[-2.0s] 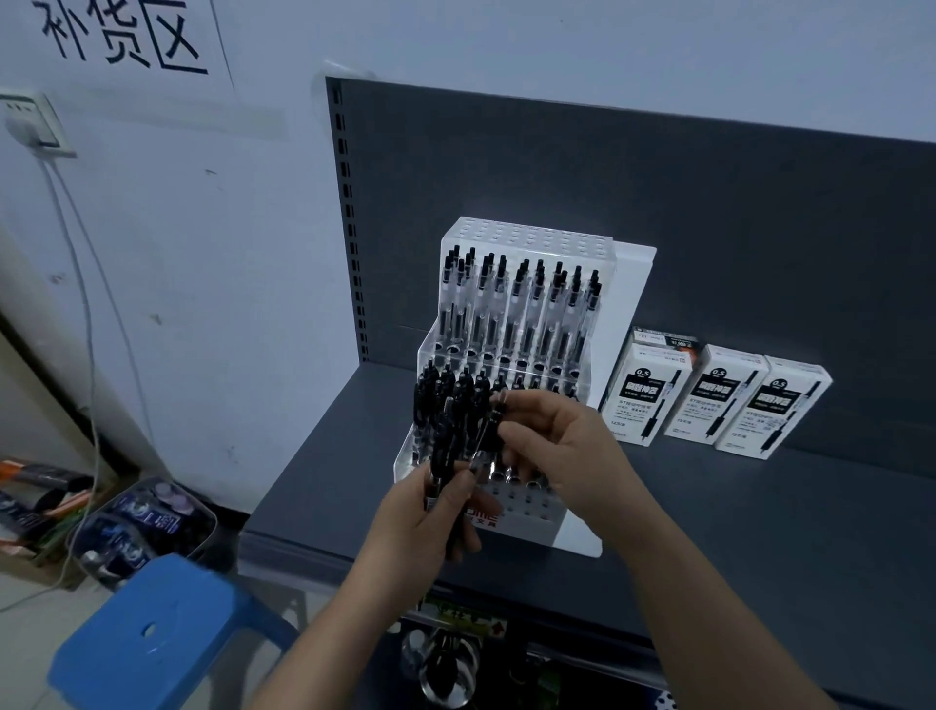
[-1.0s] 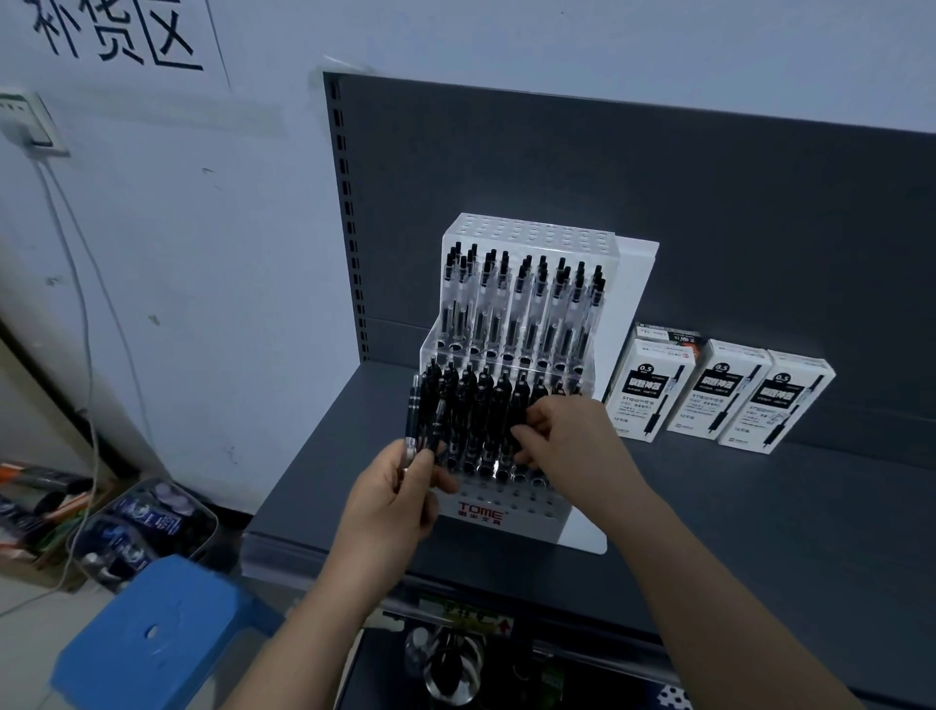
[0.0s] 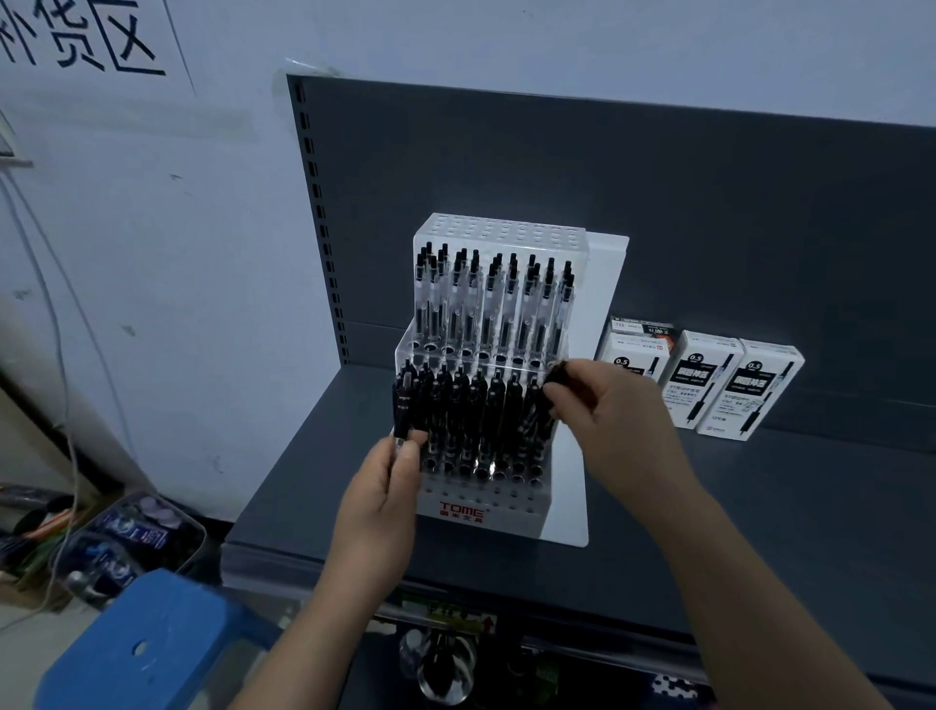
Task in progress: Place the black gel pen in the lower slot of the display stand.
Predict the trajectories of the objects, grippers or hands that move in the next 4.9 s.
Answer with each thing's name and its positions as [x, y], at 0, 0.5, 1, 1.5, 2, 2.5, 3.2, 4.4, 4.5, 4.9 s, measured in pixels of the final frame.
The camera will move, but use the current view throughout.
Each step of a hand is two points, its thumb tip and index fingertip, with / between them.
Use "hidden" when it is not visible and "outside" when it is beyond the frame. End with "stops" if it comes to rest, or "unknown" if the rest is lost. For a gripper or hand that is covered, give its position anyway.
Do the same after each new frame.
black gel pen: [538, 410] [516, 423] hidden hidden hidden hidden hidden hidden hidden hidden
black gel pen: [404, 417] [444, 425] [500, 434] [553, 408] [542, 419] [543, 427] hidden hidden hidden hidden
left hand: [410, 440]/[429, 448] [432, 453]/[447, 461] [485, 468]/[500, 455] [449, 462]/[443, 425] [438, 466]/[435, 437] [452, 461]/[448, 440] [818, 530]/[786, 499] outside outside outside
right hand: [549, 380]/[554, 399] [500, 415]/[521, 432] [500, 437]/[495, 437] [558, 392]/[555, 389] [536, 410]/[544, 417] [527, 425]/[548, 448] [902, 559]/[910, 517] outside outside outside

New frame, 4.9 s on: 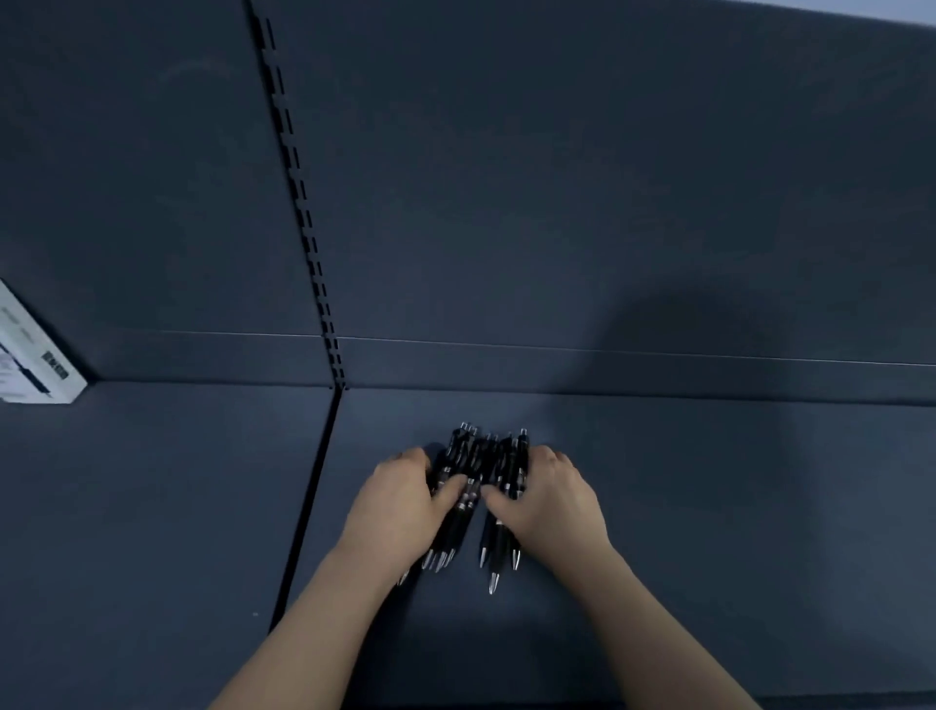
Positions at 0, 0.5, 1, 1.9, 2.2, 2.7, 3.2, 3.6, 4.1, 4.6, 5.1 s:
bunch of black gel pens: [440, 495] [429, 484] [454, 492] [378, 485] [217, 494] outside hidden hidden outside outside outside
bunch of black gel pens: [506, 501] [530, 501] [562, 494] [524, 534] [369, 540] outside hidden outside hidden hidden hidden
left hand: [467, 473]/[429, 475] [433, 470]/[424, 486] [464, 485]/[450, 502] [414, 483]/[396, 500] [308, 483]/[287, 512] outside outside outside outside outside outside
right hand: [484, 479]/[516, 474] [505, 481]/[539, 492] [538, 470]/[563, 480] [517, 488]/[542, 521] [413, 470]/[433, 509] outside outside outside outside outside outside

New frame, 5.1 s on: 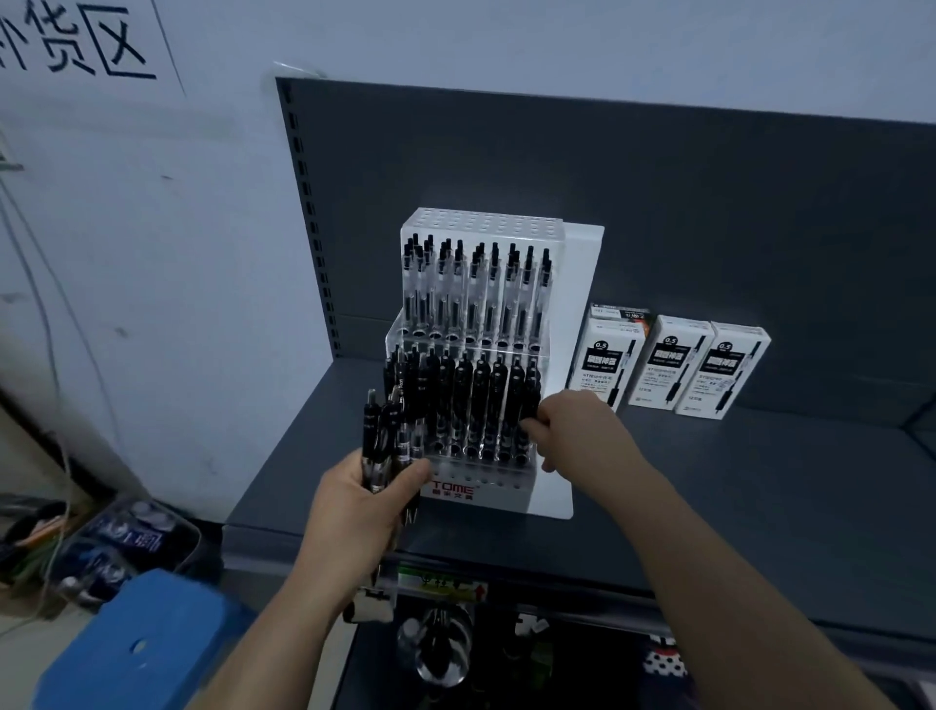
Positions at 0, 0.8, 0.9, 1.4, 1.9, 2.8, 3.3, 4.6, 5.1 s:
bunch of black gel pens: [389, 447] [376, 451] [371, 451] [298, 444] [287, 443] [291, 442] [309, 445] [311, 434] hidden
black gel pen: hidden [453, 419] [449, 414] [420, 382] [392, 409] hidden hidden hidden hidden
black gel pen: hidden hidden hidden hidden [323, 413] [431, 380] [406, 413] hidden hidden
black gel pen: hidden hidden hidden hidden hidden hidden [330, 440] [428, 407] hidden
black gel pen: hidden hidden hidden hidden hidden hidden hidden [323, 418] [397, 431]
left hand: [426, 459]/[407, 476] [418, 474]/[410, 485] [414, 475]/[409, 478] [341, 460]/[321, 484] [324, 453]/[315, 452] [313, 452]/[330, 477] [331, 451]/[345, 460] [330, 444]/[341, 452] [383, 457]/[407, 466]
right hand: [524, 413]/[554, 443] [469, 403]/[457, 397] [460, 401]/[449, 390] [428, 375]/[443, 403] [385, 395]/[408, 416] [437, 375]/[438, 371] [400, 397]/[416, 419] [416, 394]/[442, 419] [410, 420]/[402, 398]

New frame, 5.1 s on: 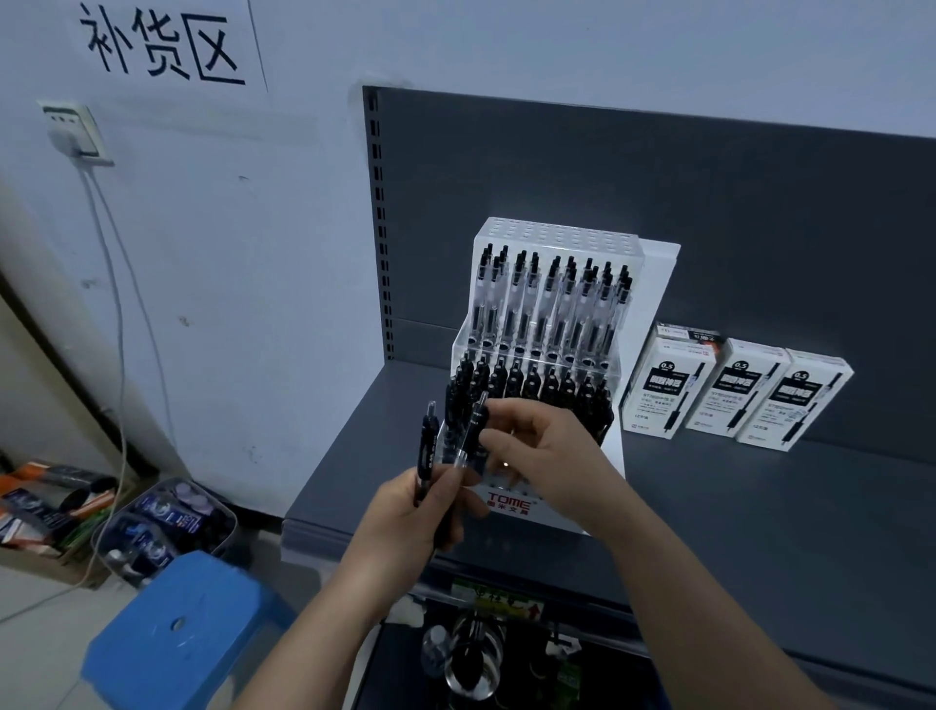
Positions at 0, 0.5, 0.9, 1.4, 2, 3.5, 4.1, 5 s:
black gel pen: [469, 442] [543, 402] [517, 425] hidden hidden hidden hidden hidden
black gel pen: [426, 457] [405, 441] [431, 432] [495, 449] [538, 415] hidden hidden hidden
left hand: [454, 467]/[476, 477] [428, 441]/[413, 486] [423, 454]/[435, 481] [479, 480]/[489, 471] [450, 470]/[449, 452] outside outside outside
right hand: [484, 432]/[477, 409] [559, 392]/[563, 378] [511, 412]/[513, 410] [489, 445]/[494, 443] [536, 407]/[544, 418] outside outside outside

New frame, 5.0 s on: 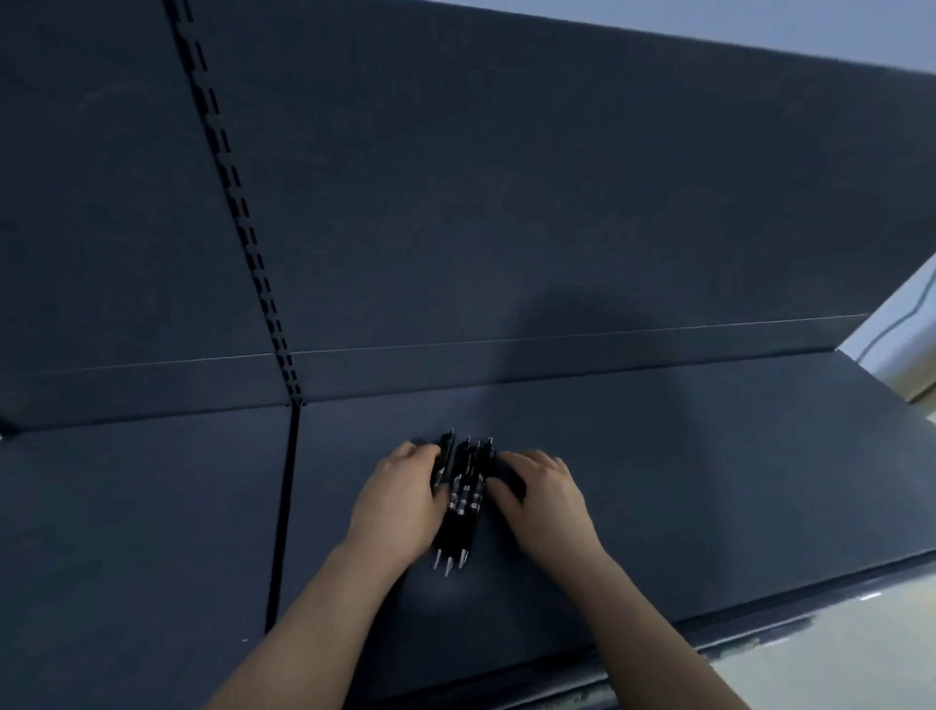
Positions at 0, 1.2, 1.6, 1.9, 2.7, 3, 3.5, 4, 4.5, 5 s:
bunch of black gel pens: [445, 490] [329, 486] outside outside outside hidden hidden hidden hidden hidden
bunch of black gel pens: [472, 498] [442, 496] [166, 528] outside outside hidden hidden hidden hidden hidden
left hand: [446, 474]/[442, 451] [340, 514]/[337, 525] outside/[1, 639] outside unknown
right hand: [492, 475]/[494, 452] [429, 476]/[460, 484] [146, 522]/[188, 543] outside outside unknown

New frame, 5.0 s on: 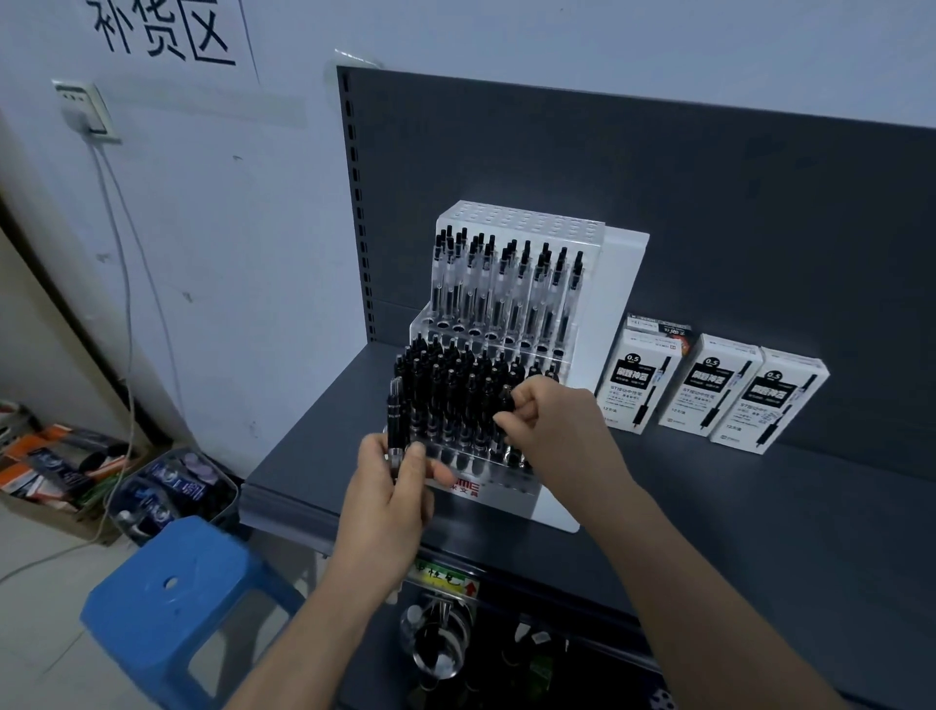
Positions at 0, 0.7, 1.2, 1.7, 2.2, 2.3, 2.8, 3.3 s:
bunch of black gel pens: [396, 432] [422, 449] hidden hidden hidden hidden hidden hidden
black gel pen: hidden [462, 426] [571, 392] [532, 426] hidden hidden hidden hidden
black gel pen: hidden hidden [432, 437] [455, 434] [506, 450] [517, 441] [550, 415] [544, 425]
left hand: [416, 438]/[422, 454] [446, 461]/[463, 481] [455, 445]/[463, 468] [458, 457]/[471, 462] [502, 471]/[497, 465] [505, 465]/[507, 458] [469, 458]/[464, 430] [478, 454]/[472, 427]
right hand: [499, 408]/[516, 415] [508, 413]/[524, 445] [582, 384]/[574, 393] [517, 409]/[541, 440] [503, 442]/[508, 452] [534, 428]/[531, 438] [551, 409]/[565, 432] [541, 412]/[563, 446]

